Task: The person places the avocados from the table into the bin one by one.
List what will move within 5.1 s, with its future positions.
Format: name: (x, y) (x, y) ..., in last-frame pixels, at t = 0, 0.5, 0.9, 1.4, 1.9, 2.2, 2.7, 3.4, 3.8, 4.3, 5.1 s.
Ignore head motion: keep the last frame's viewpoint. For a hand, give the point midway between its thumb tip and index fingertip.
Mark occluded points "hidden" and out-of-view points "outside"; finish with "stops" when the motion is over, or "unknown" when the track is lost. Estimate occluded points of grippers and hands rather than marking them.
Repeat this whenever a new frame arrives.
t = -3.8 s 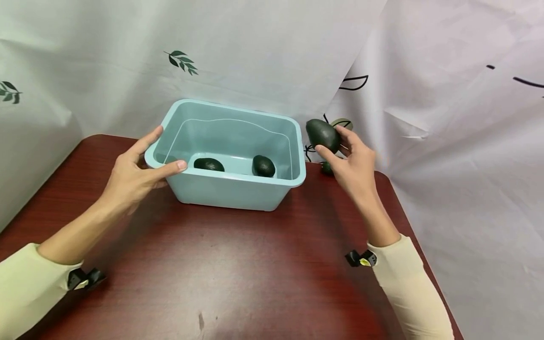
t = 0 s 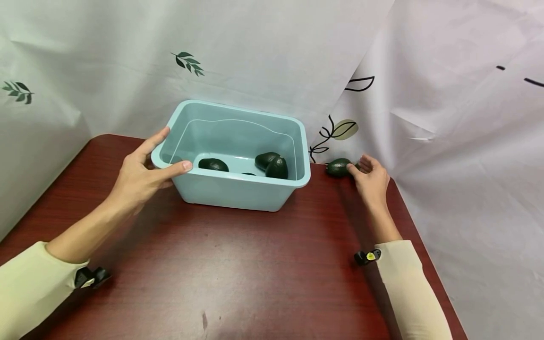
dark green avocado: (361, 172) (361, 172) (362, 172) (362, 172) (365, 172) (366, 171) (367, 168) (367, 162) (363, 156) (356, 150) (341, 142)
right hand: (355, 158) (365, 161) (361, 169) (363, 169) (365, 170) (367, 168) (369, 166) (369, 160) (365, 156) (357, 150) (341, 141)

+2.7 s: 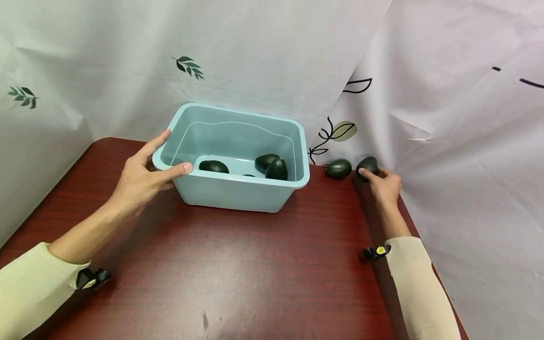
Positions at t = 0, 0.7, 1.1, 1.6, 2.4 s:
dark green avocado: (366, 169) (366, 162) (361, 157) (354, 151) (339, 143)
right hand: (368, 167) (368, 161) (364, 157) (356, 151) (339, 143)

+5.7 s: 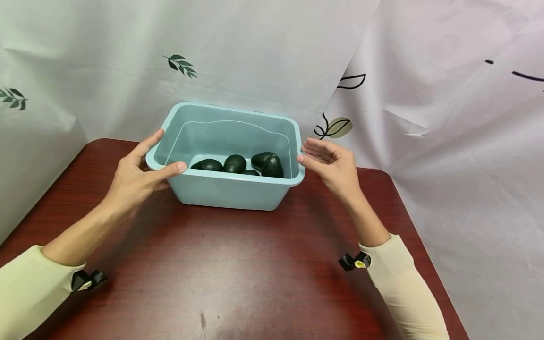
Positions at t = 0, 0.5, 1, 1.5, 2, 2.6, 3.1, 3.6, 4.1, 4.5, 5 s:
right hand: (300, 148) (308, 148) (314, 149) (324, 151) (339, 152) (341, 157) (338, 160) stops

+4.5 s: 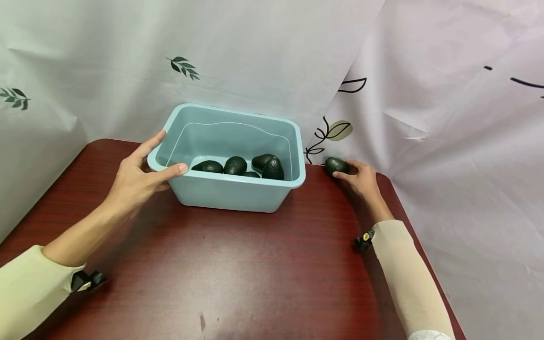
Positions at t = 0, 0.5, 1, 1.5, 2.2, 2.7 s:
dark green avocado: (337, 167) (338, 166) (335, 164) (329, 162) (324, 151) (312, 142)
right hand: (339, 167) (338, 167) (336, 166) (330, 162) (325, 151) (315, 142)

